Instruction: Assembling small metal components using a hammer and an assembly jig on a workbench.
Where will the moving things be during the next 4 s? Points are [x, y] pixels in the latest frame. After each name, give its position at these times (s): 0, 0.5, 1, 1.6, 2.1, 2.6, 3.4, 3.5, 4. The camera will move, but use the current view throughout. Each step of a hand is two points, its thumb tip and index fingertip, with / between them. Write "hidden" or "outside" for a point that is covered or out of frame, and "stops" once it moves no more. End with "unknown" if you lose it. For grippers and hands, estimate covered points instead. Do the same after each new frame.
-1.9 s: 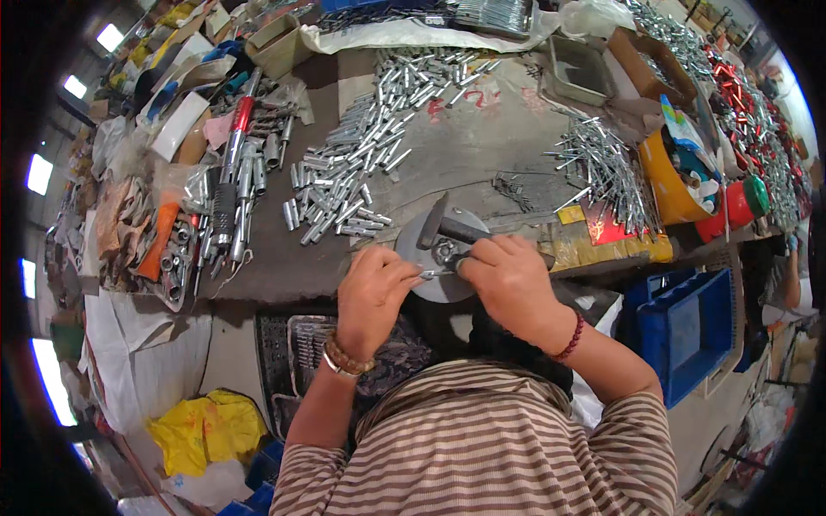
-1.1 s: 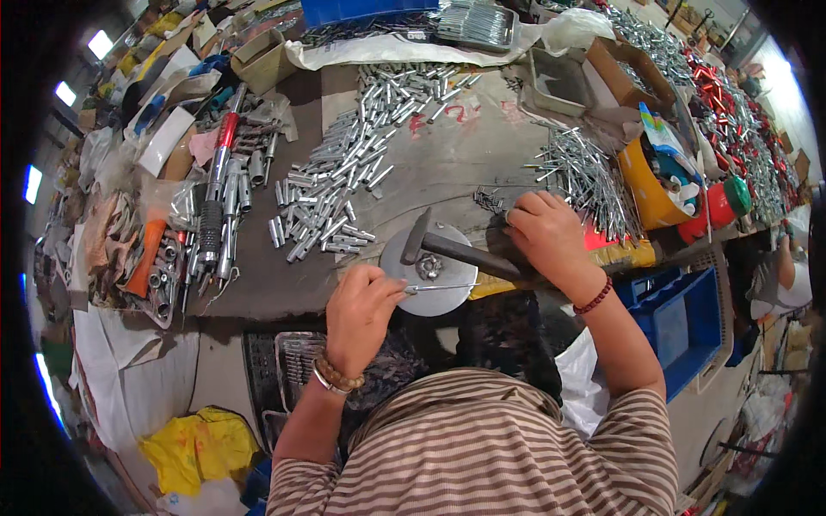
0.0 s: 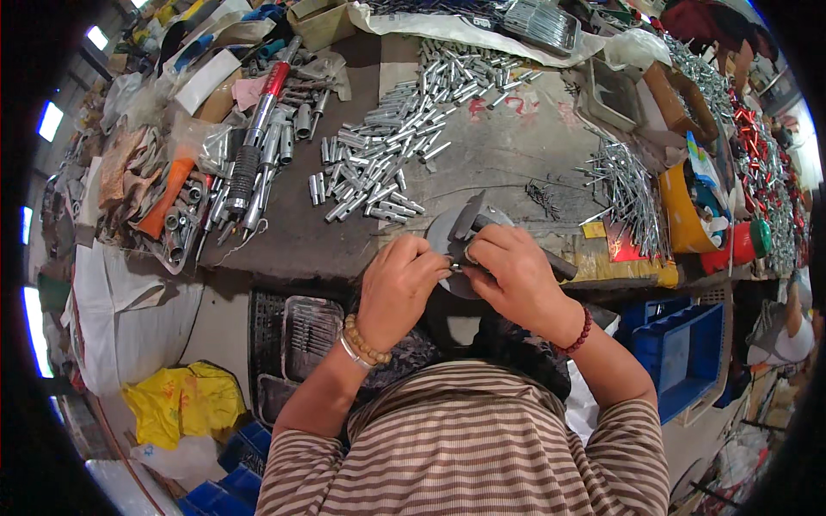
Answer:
hammer with dark handle: [488, 228] [493, 229] [501, 264] [499, 239] stops
silver socket with thin rod: [456, 267] [465, 269] [458, 266] [457, 286] [442, 290] [330, 343] hidden hidden hidden
left hand: [444, 274]/[441, 265] [441, 274]/[442, 261] [442, 269]/[442, 259] [437, 277]/[438, 249] [431, 295]/[409, 257] [323, 331]/[307, 325] [303, 351]/[300, 351] [284, 351]/[284, 349] [351, 202]/[348, 193]
right hand: [472, 275]/[473, 260] [521, 259]/[516, 236] [525, 292]/[521, 286] [492, 319]/[506, 312] [456, 343]/[463, 336] [463, 333]/[455, 313] [458, 339]/[453, 333] [451, 342]/[447, 335] [424, 347]/[418, 324]

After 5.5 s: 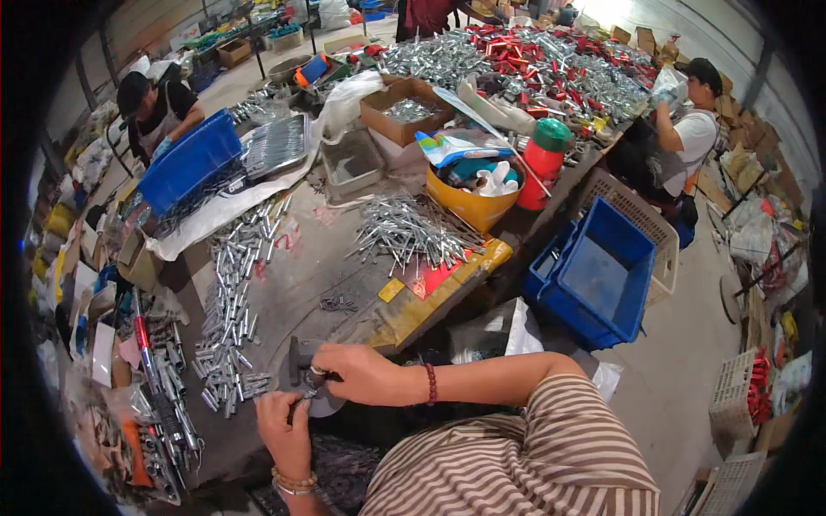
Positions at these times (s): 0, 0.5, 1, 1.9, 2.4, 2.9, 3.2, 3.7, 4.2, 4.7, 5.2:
silver socket with thin rod: [305, 396] [320, 392] [323, 398] [331, 394] [326, 401] [323, 395] [321, 398] [305, 404] [315, 404] [320, 394] [313, 396]
left hand: [305, 408]/[297, 402] [315, 404]/[308, 398] [316, 409]/[310, 403] [318, 409]/[312, 403] [313, 415]/[308, 410] [317, 407]/[311, 402] [316, 408]/[311, 404] [308, 413]/[306, 411] [314, 413]/[313, 407] stops
right hand: [329, 381]/[322, 367] [353, 377]/[348, 375] [348, 384]/[343, 382] [373, 307]/[370, 299] [359, 310]/[352, 304] [331, 378]/[323, 369] [331, 390]/[319, 384] [325, 406]/[317, 399] [333, 404]/[326, 399] [327, 383]/[315, 377] [335, 396]/[322, 392]

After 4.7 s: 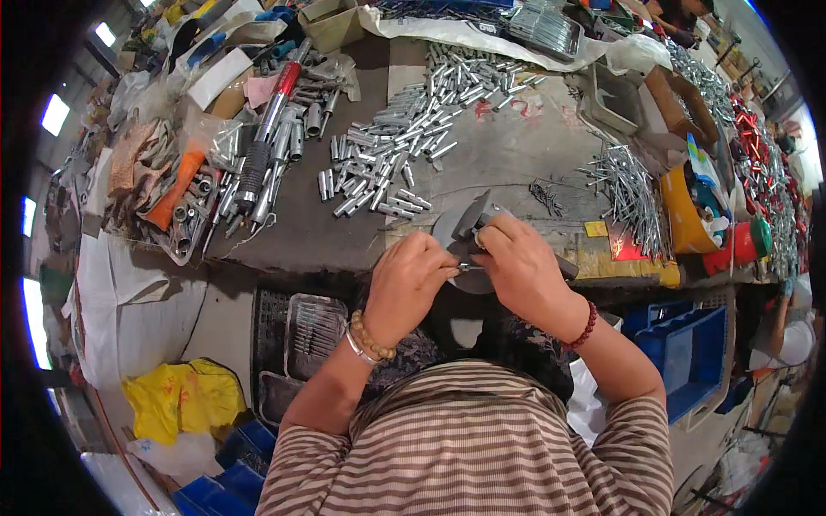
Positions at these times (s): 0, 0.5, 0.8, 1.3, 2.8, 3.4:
right hand: [483, 262]/[482, 249] [481, 280]/[473, 267] [482, 271]/[476, 261] [477, 280]/[472, 267] [485, 262]/[496, 252] [481, 273]/[474, 260]

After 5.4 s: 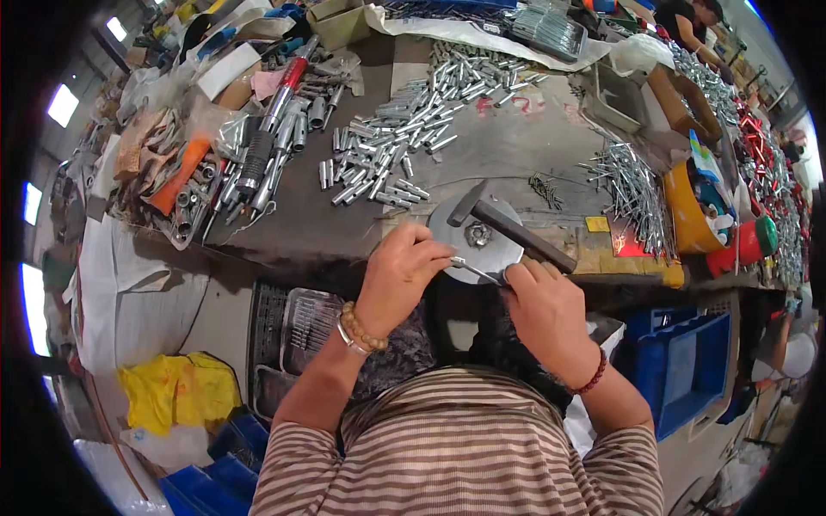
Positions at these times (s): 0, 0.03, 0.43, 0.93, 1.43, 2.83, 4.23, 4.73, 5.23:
silver socket with thin rod: [470, 268] [469, 269] [456, 274] [409, 279] [322, 360] hidden hidden hidden hidden
silver socket with thin rod: hidden hidden hidden hidden hidden [386, 218] [469, 255] [465, 258] [475, 261]
left hand: [440, 264]/[447, 249] [441, 264]/[447, 248] [438, 276]/[428, 241] [410, 287]/[382, 253] [318, 353]/[307, 350] [389, 218]/[387, 205] [450, 260]/[453, 250] stops
right hand: [508, 291]/[512, 277] [505, 298]/[511, 285] [469, 331]/[478, 314] [462, 334]/[457, 311] [462, 329]/[457, 311] [602, 222]/[603, 219] [504, 270]/[497, 259] [491, 269]/[486, 257] [566, 221]/[571, 209]

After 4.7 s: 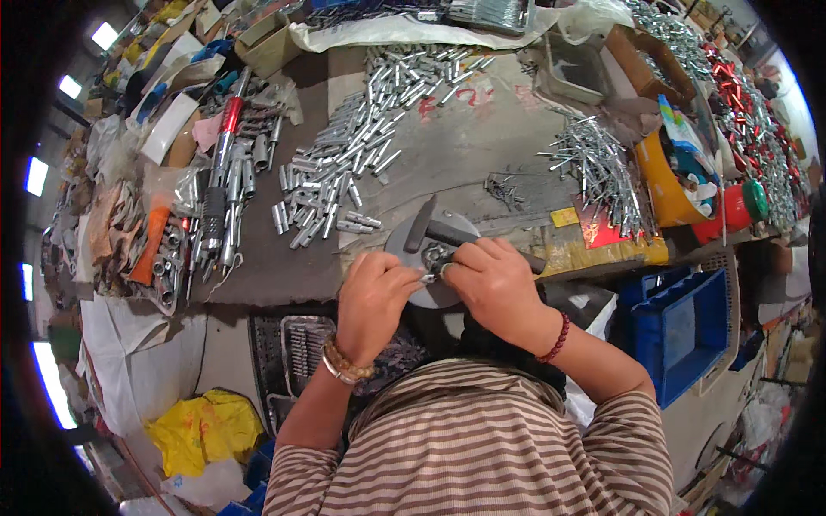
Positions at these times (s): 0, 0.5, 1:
right hand: [457, 285]/[449, 276] [533, 217]/[536, 205] [494, 242]/[505, 227]

